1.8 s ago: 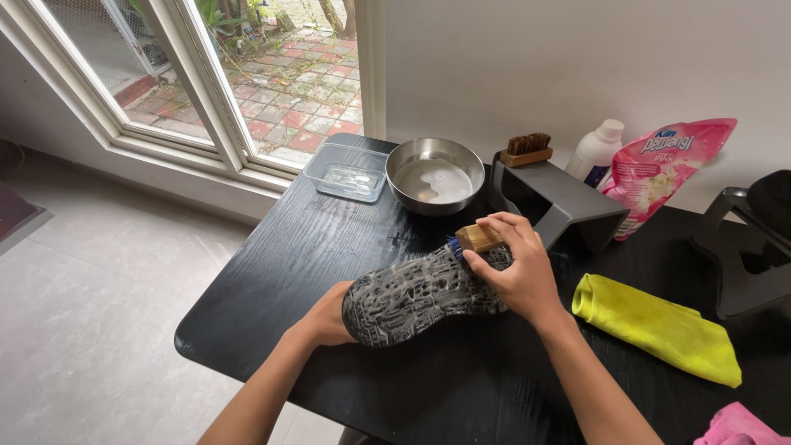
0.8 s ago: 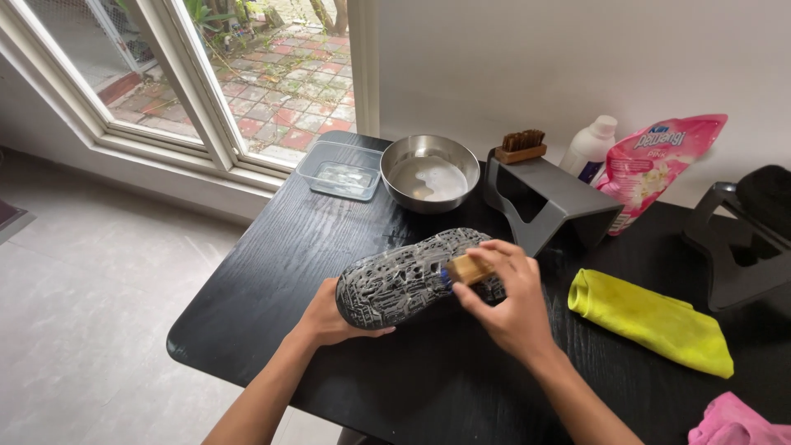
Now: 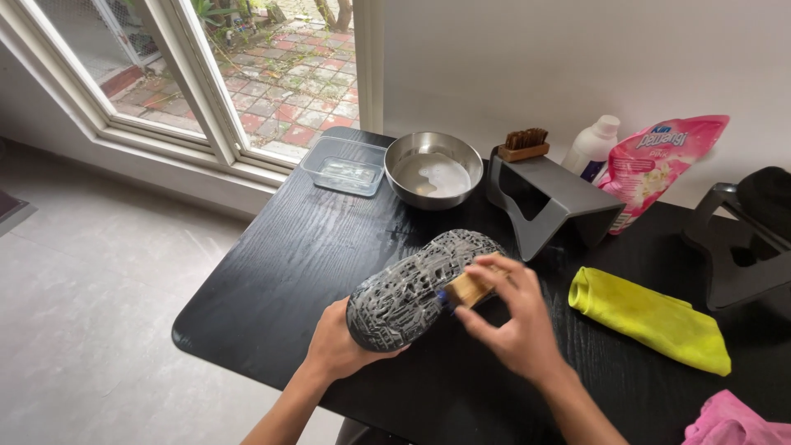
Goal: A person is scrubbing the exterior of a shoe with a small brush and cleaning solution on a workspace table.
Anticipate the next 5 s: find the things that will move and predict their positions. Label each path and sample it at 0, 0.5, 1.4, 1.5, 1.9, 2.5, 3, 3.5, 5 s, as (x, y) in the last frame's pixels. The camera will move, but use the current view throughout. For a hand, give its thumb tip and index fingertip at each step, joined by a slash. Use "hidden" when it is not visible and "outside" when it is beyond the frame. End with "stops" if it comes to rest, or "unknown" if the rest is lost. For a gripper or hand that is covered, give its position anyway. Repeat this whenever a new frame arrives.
wooden brush with blue bristles: (473, 284) (500, 271) (460, 295) (437, 314) (445, 301) (415, 313) (382, 265) (358, 285) (388, 293)
left hand: (405, 344)/(389, 304) (399, 346)/(382, 315) (398, 344)/(378, 314) (400, 346)/(379, 311) (403, 347)/(385, 300) (402, 347)/(381, 313) (407, 340)/(373, 315) (408, 343)/(372, 321) (406, 348)/(373, 323)
right hand: (464, 306)/(472, 268) (483, 294)/(494, 261) (444, 325)/(457, 282) (429, 343)/(438, 297) (431, 335)/(438, 290) (404, 349)/(405, 306) (376, 309)/(361, 267) (361, 335)/(334, 294) (398, 318)/(379, 280)

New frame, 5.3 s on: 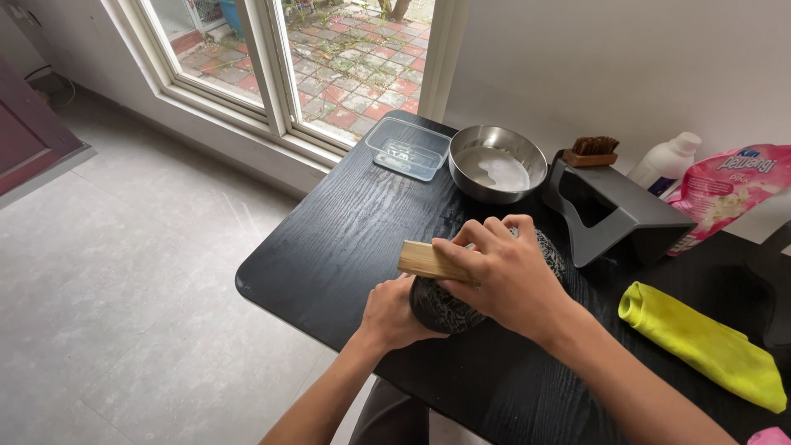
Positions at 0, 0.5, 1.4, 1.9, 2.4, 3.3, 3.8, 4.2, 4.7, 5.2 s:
wooden brush with blue bristles: (438, 262) (432, 264) (477, 301) (491, 330) (521, 316) (495, 328) (454, 325) (434, 320) (446, 315) (450, 290)
left hand: (458, 327)/(417, 313) (458, 330)/(425, 303) (444, 325)/(427, 296) (445, 331)/(428, 297) (448, 329)/(425, 298) (451, 335)/(439, 279) (442, 325)/(430, 293) (437, 322)/(422, 277) (444, 327)/(434, 278) (451, 334)/(429, 295)
right hand: (442, 290)/(432, 255) (440, 291)/(430, 255) (479, 327)/(474, 283) (495, 348)/(497, 302) (509, 345)/(523, 307) (483, 362)/(495, 316) (451, 347)/(458, 307) (435, 346)/(434, 305) (451, 337)/(449, 294) (458, 314)/(442, 282)

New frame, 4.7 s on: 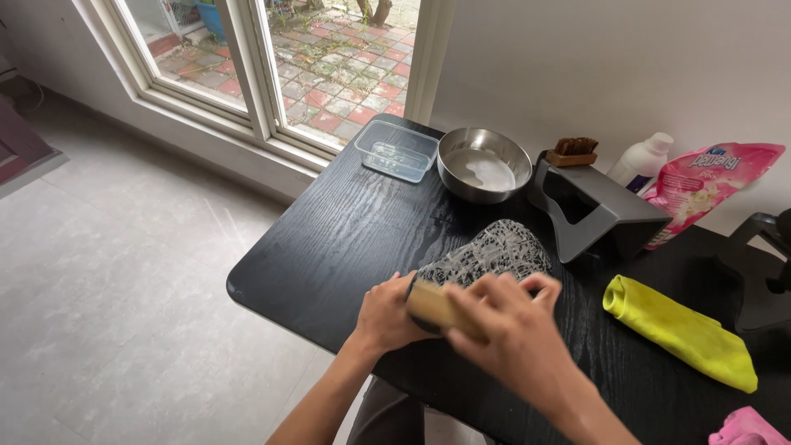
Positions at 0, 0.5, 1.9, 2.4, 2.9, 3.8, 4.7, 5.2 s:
black shoe with soapy sole: (480, 268) (477, 280) (475, 287) (483, 275) stops
wooden brush with blue bristles: (446, 310) (450, 285) (482, 263) (455, 293) (473, 261) (482, 276) (500, 324) (541, 301)
left hand: (442, 324)/(430, 276) (449, 330)/(426, 293) (459, 326)/(433, 294) (451, 322)/(433, 290) (453, 325)/(431, 293) (452, 326)/(431, 292) (451, 328)/(434, 283) (446, 327)/(435, 281)
right hand: (451, 332)/(448, 289) (458, 309)/(442, 278) (481, 291)/(476, 252) (458, 316)/(454, 270) (464, 288)/(469, 246) (475, 300)/(490, 254) (496, 347)/(510, 306) (527, 319)/(541, 289)

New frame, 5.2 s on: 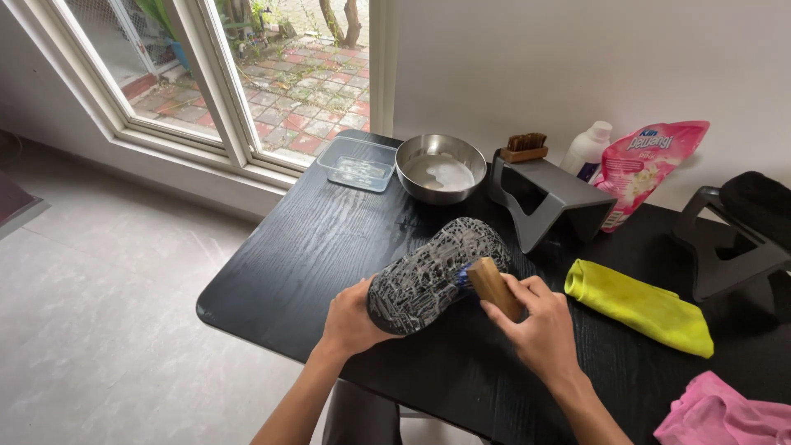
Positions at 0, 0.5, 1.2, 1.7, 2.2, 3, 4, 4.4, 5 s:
black shoe with soapy sole: (436, 276) (432, 270) (415, 271) (410, 277) (415, 280) (420, 285) (421, 289) stops
wooden brush with blue bristles: (494, 289) (486, 294) (496, 282) (502, 262) (463, 235) (460, 219) (420, 250) (396, 268) (421, 242)
left hand: (409, 325)/(396, 282) (403, 323)/(381, 306) (390, 325)/(374, 308) (388, 327)/(372, 310) (384, 324)/(370, 304) (381, 319)/(379, 292) (388, 323)/(392, 286) stops
right hand: (482, 308)/(494, 278) (486, 310)/(496, 275) (495, 296)/(507, 268) (491, 280)/(501, 252) (477, 246)/(463, 218) (454, 237)/(454, 205) (407, 280)/(412, 237) (383, 301)/(388, 254) (401, 275)/(408, 235)

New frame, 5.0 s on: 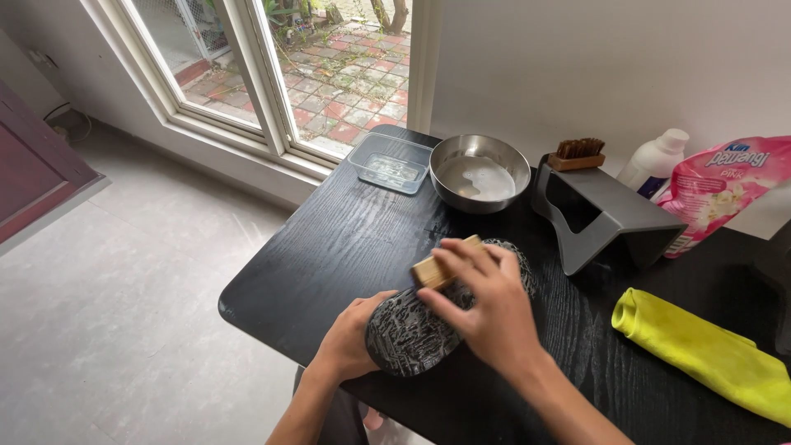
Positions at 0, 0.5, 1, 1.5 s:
wooden brush with blue bristles: (445, 263) (492, 246) (499, 247) (446, 278)
right hand: (420, 299)/(431, 254) (476, 269)/(486, 234) (480, 269)/(494, 236) (428, 309)/(439, 266)

